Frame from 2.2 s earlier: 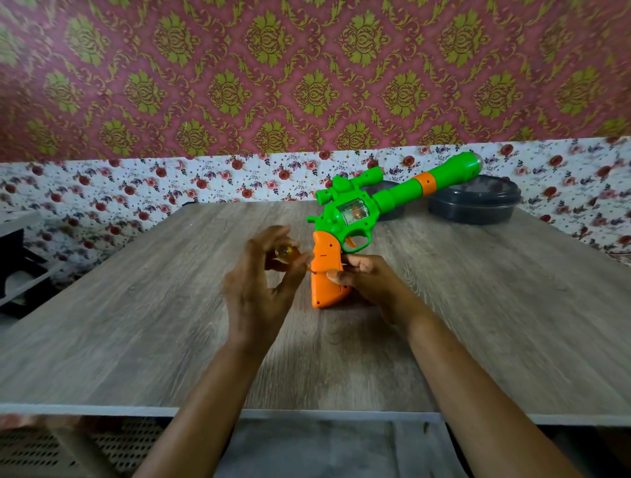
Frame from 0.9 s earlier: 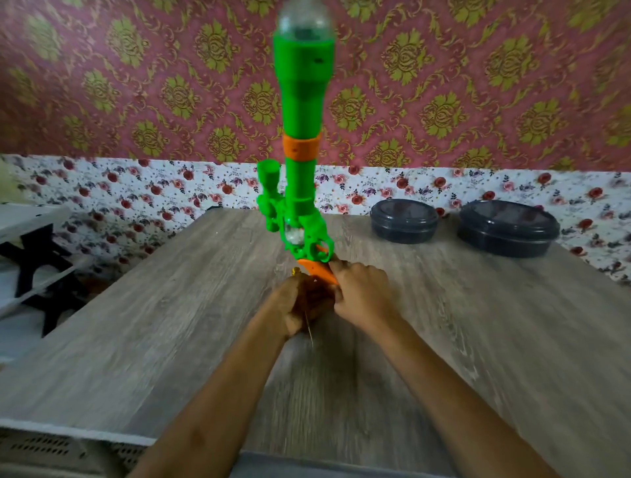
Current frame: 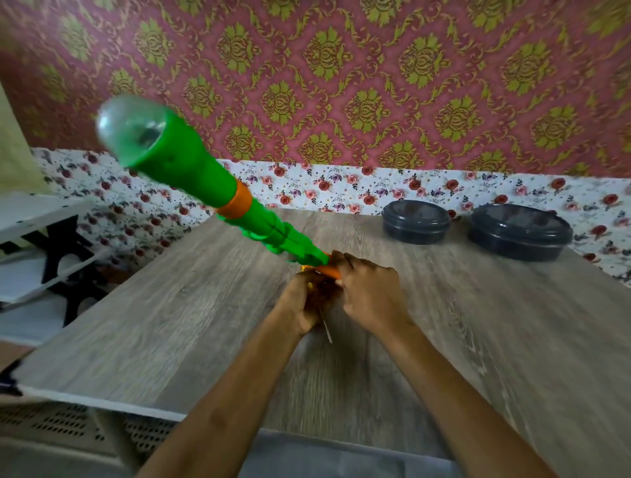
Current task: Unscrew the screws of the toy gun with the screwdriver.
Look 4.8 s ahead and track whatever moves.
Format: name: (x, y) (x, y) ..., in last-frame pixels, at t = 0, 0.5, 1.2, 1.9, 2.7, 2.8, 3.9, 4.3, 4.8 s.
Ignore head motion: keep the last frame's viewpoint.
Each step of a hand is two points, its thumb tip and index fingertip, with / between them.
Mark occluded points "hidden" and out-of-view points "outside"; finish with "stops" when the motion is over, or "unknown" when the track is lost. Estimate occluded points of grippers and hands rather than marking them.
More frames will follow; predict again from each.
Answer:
green and orange toy gun: (271, 230) (276, 228) (428, 229) (423, 238) stops
yellow screwdriver: (317, 302) (319, 304) (333, 245) (344, 272) (353, 277) (353, 276) (354, 293) (364, 280) (364, 285)
left hand: (328, 277)/(337, 271) (331, 280)/(341, 274) (343, 246)/(338, 218) (346, 268)/(331, 234) (355, 276)/(339, 249) (353, 277)/(339, 250) (341, 296)/(344, 280) (362, 282)/(356, 264) (367, 283)/(354, 274)
right hand: (345, 301)/(338, 263) (345, 293)/(339, 261) (381, 285)/(382, 272) (377, 293)/(373, 282) stops

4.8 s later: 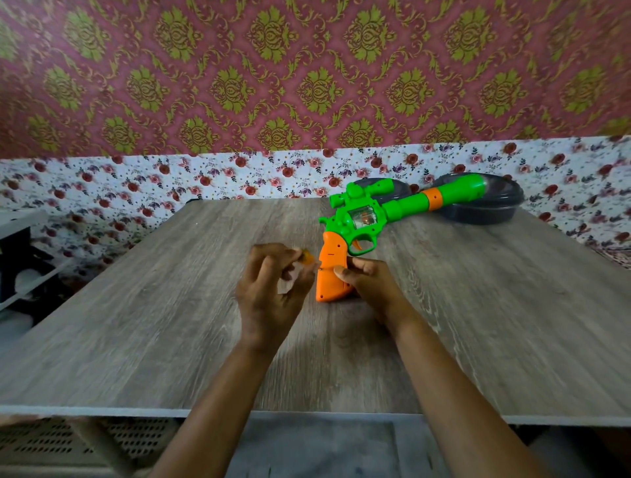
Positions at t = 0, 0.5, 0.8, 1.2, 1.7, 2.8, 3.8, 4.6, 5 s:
left hand: (313, 258)/(299, 250) (303, 256)/(292, 247) (313, 257)/(304, 243) (311, 259)/(295, 255) (316, 259)/(295, 252) (310, 259)/(291, 249) (310, 258)/(288, 256) (303, 258)/(285, 246) (307, 259)/(286, 250)

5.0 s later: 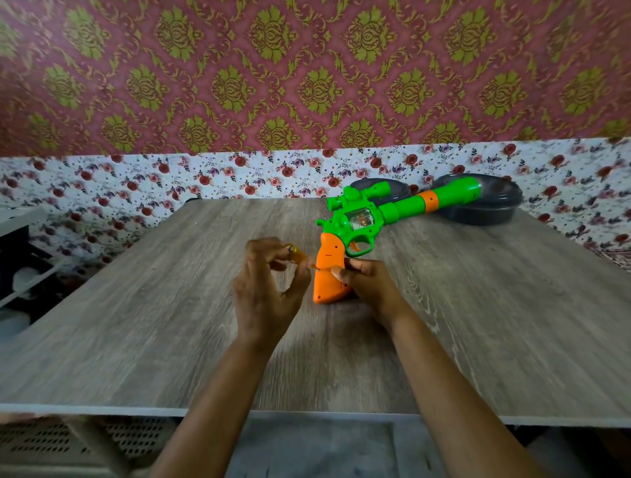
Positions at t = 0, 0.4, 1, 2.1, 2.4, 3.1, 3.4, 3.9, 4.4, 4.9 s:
green and orange toy gun: (375, 215) (375, 215) (375, 215) (381, 206) (358, 185) (251, 227) (251, 248) (274, 211) (309, 192) (357, 191)
yellow screwdriver: (303, 258) (303, 260) (303, 257) (267, 252) (280, 294) (299, 279) (308, 289) (308, 293) (256, 271) (261, 235)
left hand: (306, 258)/(284, 249) (303, 257)/(281, 252) (309, 258)/(287, 244) (264, 236)/(259, 234) (283, 260)/(287, 269) (301, 259)/(318, 260) (296, 253)/(310, 255) (304, 258)/(319, 256) (274, 262)/(269, 268) (255, 242)/(257, 244)
right hand: (333, 270)/(329, 258) (334, 270)/(329, 259) (333, 269)/(330, 259) (335, 268)/(332, 253) (327, 264)/(335, 245) (312, 277)/(307, 243) (309, 277)/(305, 244) (327, 281)/(323, 254) (322, 264)/(328, 238) (321, 258)/(321, 256)

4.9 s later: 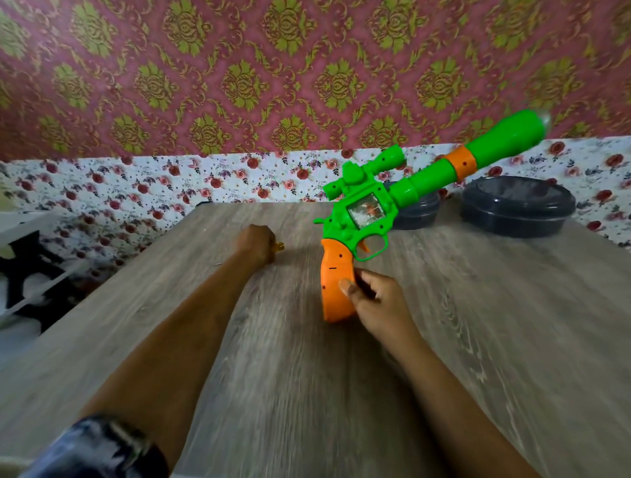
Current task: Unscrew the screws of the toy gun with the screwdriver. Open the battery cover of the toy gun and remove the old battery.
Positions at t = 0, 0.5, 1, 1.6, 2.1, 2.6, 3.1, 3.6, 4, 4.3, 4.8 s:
green and orange toy gun: (384, 202) (389, 208) (391, 220) (397, 226) (407, 223) (407, 221) (406, 218) (414, 223) (411, 223) (408, 223) (403, 218)
yellow screwdriver: (273, 247) (258, 233) (217, 249) (218, 278) (218, 283) stops
orange battery cover: (335, 292) (335, 292) (335, 292) (335, 292) (334, 304) (338, 293) (331, 295) (298, 240) (298, 252) (294, 259) (294, 259)
left hand: (267, 255)/(268, 256) (260, 239)/(257, 241) (217, 248)/(216, 231) (223, 276)/(217, 269) (330, 311)/(335, 289) (334, 298)/(342, 284) (329, 299)/(337, 288) (284, 239)/(290, 238) (310, 248)/(309, 245) (338, 302)/(342, 289) (341, 311)/(344, 297)
right hand: (341, 280)/(340, 276) (343, 279)/(339, 280) (342, 287)/(336, 279) (344, 287)/(340, 279) (339, 299)/(332, 286) (347, 295)/(345, 279) (350, 293)/(346, 276) (354, 291)/(351, 276) (353, 290)/(352, 278) (350, 294)/(346, 278) (379, 252)/(366, 253)

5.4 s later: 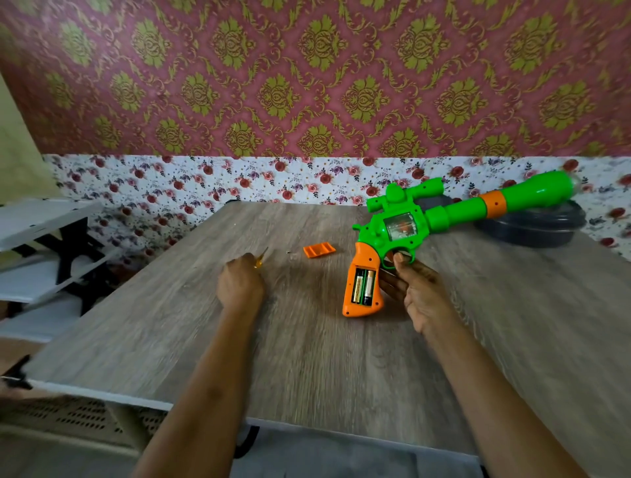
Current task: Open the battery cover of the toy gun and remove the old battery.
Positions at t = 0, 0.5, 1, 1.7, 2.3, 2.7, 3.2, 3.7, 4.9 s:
green and orange toy gun: (418, 223) (420, 226) (422, 220) (433, 221) (425, 221) (434, 223) (431, 220) (426, 220) (430, 224)
yellow screwdriver: (255, 264) (322, 240) (353, 252) (362, 272) (350, 260) (361, 271) (356, 271) (357, 267) (363, 279)
left hand: (249, 272)/(252, 265) (317, 231)/(304, 215) (352, 256)/(343, 233) (377, 274)/(358, 263) (351, 252)/(338, 247) (369, 274)/(354, 258) (362, 277)/(350, 262) (365, 267)/(355, 257) (378, 278)/(359, 266)
right hand: (391, 256)/(384, 256) (395, 255)/(387, 257) (398, 253)/(387, 251) (407, 252)/(396, 256) (402, 252)/(390, 253) (409, 250)/(397, 253) (407, 254)/(394, 252) (403, 254)/(394, 254) (404, 254)/(389, 255)

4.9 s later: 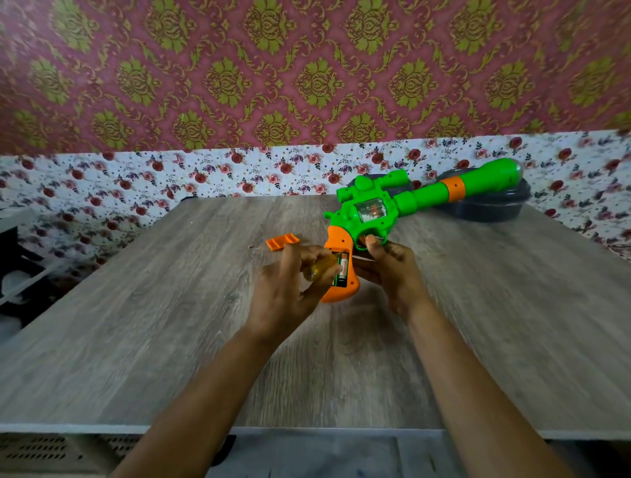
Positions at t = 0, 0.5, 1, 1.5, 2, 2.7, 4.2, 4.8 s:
yellow screwdriver: (319, 266) (319, 262) (313, 254) (308, 247) (304, 242) (294, 227) hidden (315, 216)
left hand: (336, 264)/(317, 252) (332, 258)/(325, 242) (343, 259)/(333, 248) (341, 227)/(329, 221) (289, 220)/(286, 226) (279, 208)/(277, 212) (351, 234)/(332, 226) (311, 191)/(304, 198)

